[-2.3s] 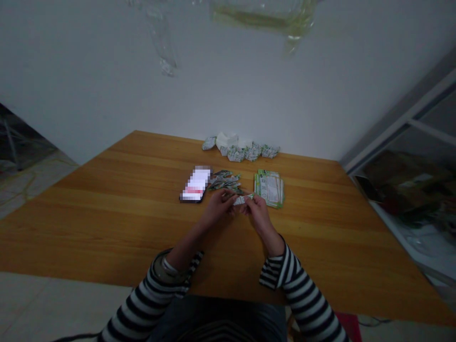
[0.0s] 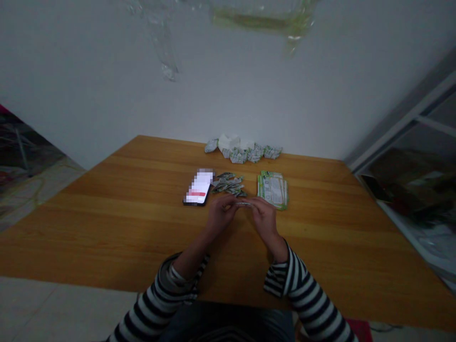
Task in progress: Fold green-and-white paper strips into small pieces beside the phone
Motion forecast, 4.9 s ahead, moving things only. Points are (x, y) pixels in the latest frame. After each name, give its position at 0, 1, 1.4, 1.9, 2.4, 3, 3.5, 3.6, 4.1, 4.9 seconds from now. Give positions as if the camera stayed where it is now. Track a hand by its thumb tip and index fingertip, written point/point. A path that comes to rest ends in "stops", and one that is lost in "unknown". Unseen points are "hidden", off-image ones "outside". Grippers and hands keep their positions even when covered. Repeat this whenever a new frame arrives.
green-and-white printed paper sheet: (272, 189) (272, 189) (274, 188) (270, 190) (245, 197) (237, 193) (240, 193) (239, 192) (240, 193) (246, 192)
left hand: (242, 203)/(242, 206) (230, 192)/(226, 177) (224, 189)/(222, 179) (228, 189)/(224, 182) (238, 193)/(239, 195) (234, 190)/(236, 187) (235, 191)/(238, 187) (236, 193)/(238, 187) (237, 197)/(241, 193) (242, 194)/(244, 192)
right hand: (250, 204)/(241, 202) (260, 203)/(264, 192) (263, 199)/(260, 197) (263, 197)/(260, 190) (245, 206)/(237, 204) (252, 208)/(242, 194) (251, 202)/(247, 190) (250, 203)/(247, 190) (249, 203)/(246, 200) (252, 197)/(253, 201)

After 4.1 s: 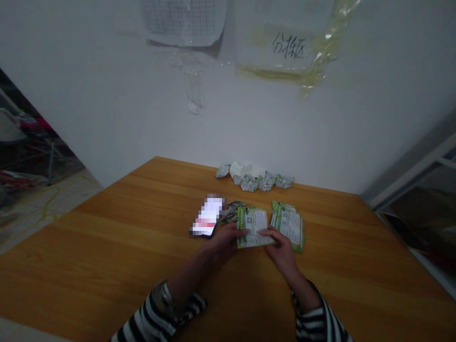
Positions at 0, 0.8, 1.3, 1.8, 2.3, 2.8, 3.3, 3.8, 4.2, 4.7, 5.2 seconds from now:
green-and-white printed paper sheet: (254, 228) (259, 228) (259, 229) (259, 229) (259, 229) (260, 254) (257, 242) (259, 237) (254, 228) (262, 226) (261, 227)
left hand: (250, 232)/(254, 228) (255, 230)/(257, 227) (256, 229)/(258, 228) (254, 227)/(258, 228) (253, 227)/(258, 229) (258, 245)/(260, 255) (252, 228)/(250, 234) (257, 235)/(259, 239) (249, 225)/(248, 229) (244, 222)/(244, 215) (240, 219)/(233, 203)
right hand: (263, 241)/(259, 236) (266, 234)/(266, 238) (267, 234)/(267, 239) (267, 232)/(269, 241) (266, 232)/(267, 241) (263, 246)/(258, 252) (263, 234)/(254, 235) (267, 232)/(259, 229) (265, 234)/(268, 217) (267, 234)/(264, 237) (268, 233)/(265, 239)

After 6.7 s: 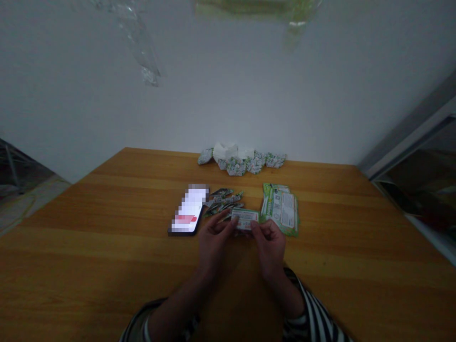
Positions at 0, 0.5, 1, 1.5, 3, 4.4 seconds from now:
green-and-white printed paper sheet: (245, 219) (246, 237) (245, 231) (245, 230) (239, 243) (241, 237)
left hand: (238, 219)/(232, 212) (243, 227)/(240, 230) (240, 220)/(240, 231) (242, 223)/(242, 234) (240, 233)/(235, 247) (238, 224)/(238, 225)
right hand: (254, 222)/(258, 234) (245, 229)/(249, 224) (249, 225)/(246, 235) (251, 225)/(250, 239) (248, 251)/(242, 235) (246, 228)/(247, 237)

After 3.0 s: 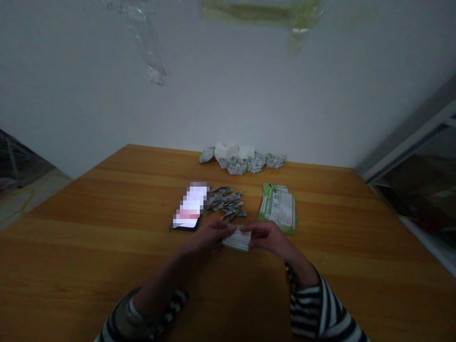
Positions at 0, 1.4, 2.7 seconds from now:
green-and-white printed paper sheet: (238, 238) (241, 233) (247, 227)
left hand: (240, 229)/(234, 242) (238, 220)/(237, 221) (243, 228)/(245, 216)
right hand: (247, 246)/(241, 232) (245, 225)/(246, 233) (249, 229)/(248, 237)

